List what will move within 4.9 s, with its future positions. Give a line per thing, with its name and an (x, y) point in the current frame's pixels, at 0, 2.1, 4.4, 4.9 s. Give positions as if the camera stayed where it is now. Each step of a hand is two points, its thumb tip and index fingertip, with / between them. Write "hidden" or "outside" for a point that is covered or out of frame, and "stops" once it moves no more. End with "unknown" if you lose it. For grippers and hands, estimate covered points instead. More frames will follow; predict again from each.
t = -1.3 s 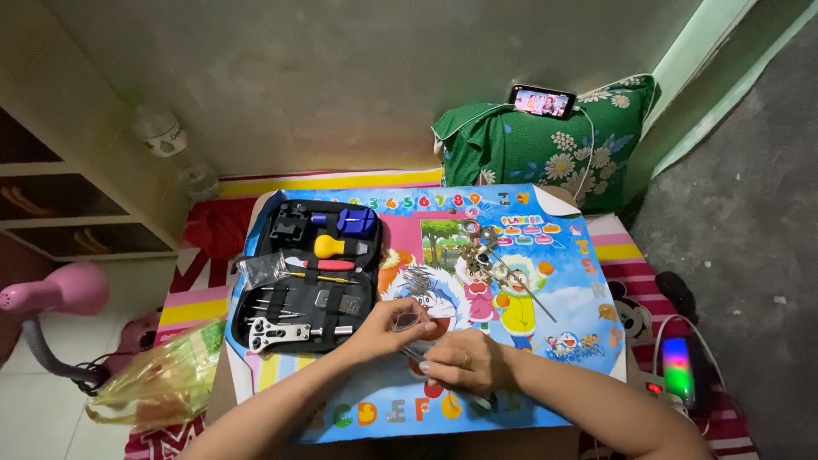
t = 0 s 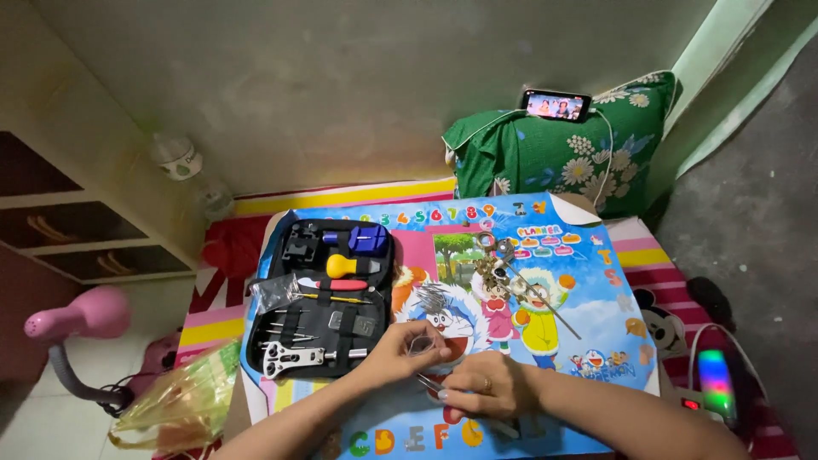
metal tweezers: (438, 388) hidden hidden (495, 425)
right hand: (450, 409)/(445, 402) (675, 438)/(690, 429) unknown

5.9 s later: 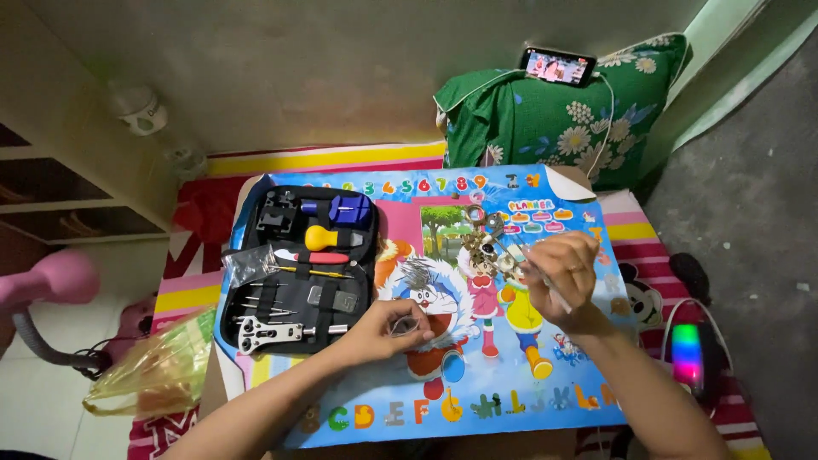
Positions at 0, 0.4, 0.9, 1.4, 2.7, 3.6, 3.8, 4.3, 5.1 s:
metal tweezers: (543, 279) (502, 280) (507, 276) (482, 292) (494, 310) (486, 307) (472, 304) (478, 290) (469, 313)
right hand: (513, 265)/(520, 258) (484, 275)/(483, 271) (486, 279)/(489, 281) (465, 297)/(461, 291) (465, 315)/(467, 310) (468, 315)/(472, 311) (462, 307)/(464, 304) (463, 286)/(463, 287) (459, 316)/(459, 311)

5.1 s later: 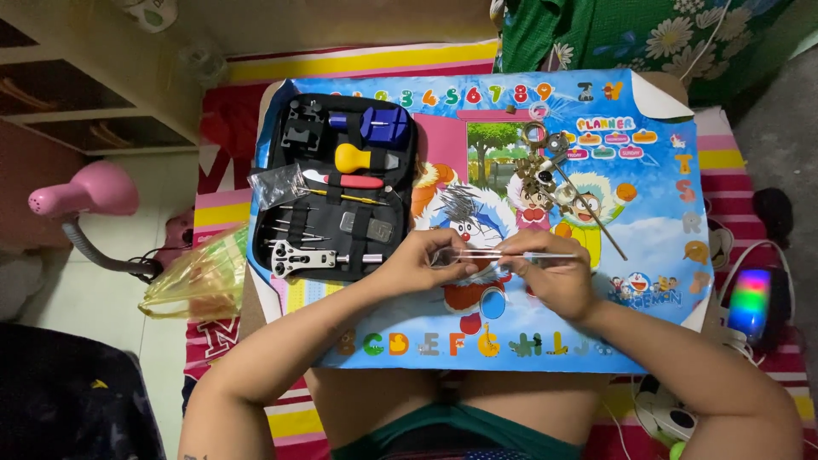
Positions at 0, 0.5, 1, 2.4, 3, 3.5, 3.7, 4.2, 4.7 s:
metal tweezers: (518, 256) (526, 232) (547, 236) (525, 226) (527, 227) (521, 257) (543, 238) (535, 263) (526, 265)
right hand: (505, 258)/(506, 252) (508, 227)/(506, 229) (517, 237)/(521, 236) (509, 222)/(510, 224) (512, 224)/(510, 225) (508, 260)/(513, 256) (513, 239)/(519, 236) (506, 265)/(512, 265) (501, 268)/(505, 268)

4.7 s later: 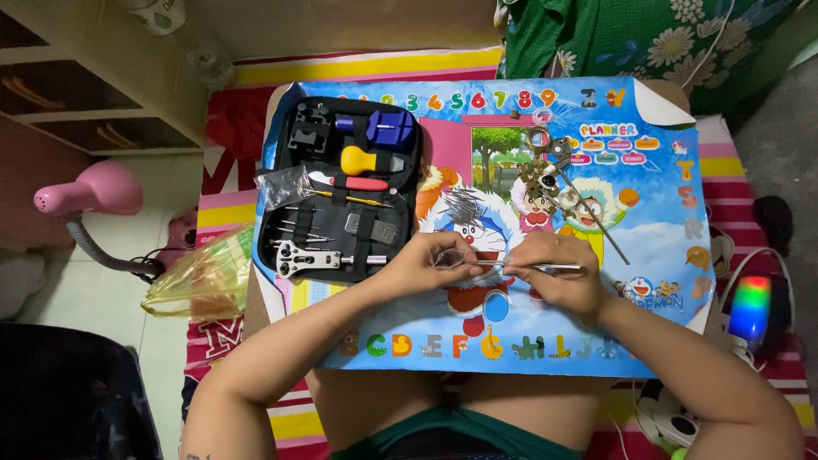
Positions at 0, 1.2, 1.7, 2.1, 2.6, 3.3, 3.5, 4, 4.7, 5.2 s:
metal tweezers: (530, 266) (533, 223) (529, 231) (529, 238) (523, 226) (533, 223) (528, 221) (536, 219) (532, 227) (540, 214)
right hand: (506, 268)/(509, 269) (516, 224)/(512, 223) (504, 229)/(504, 230) (511, 239)/(513, 240) (508, 225)/(507, 225) (510, 218)/(509, 221) (506, 216)/(506, 219) (515, 212)/(516, 219) (509, 220)/(513, 222) (520, 214)/(520, 210)

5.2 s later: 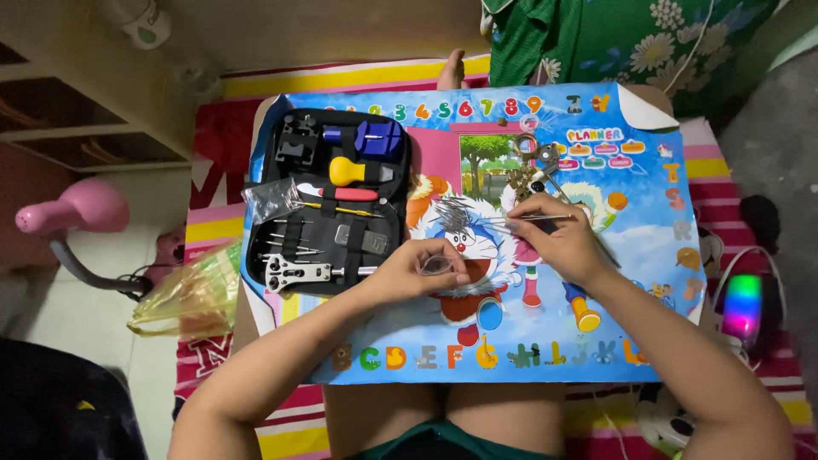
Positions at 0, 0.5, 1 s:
metal tweezers: (528, 218) (546, 231) (551, 225)
right hand: (508, 220)/(508, 216) (522, 231)/(523, 233) (523, 225)/(524, 224)

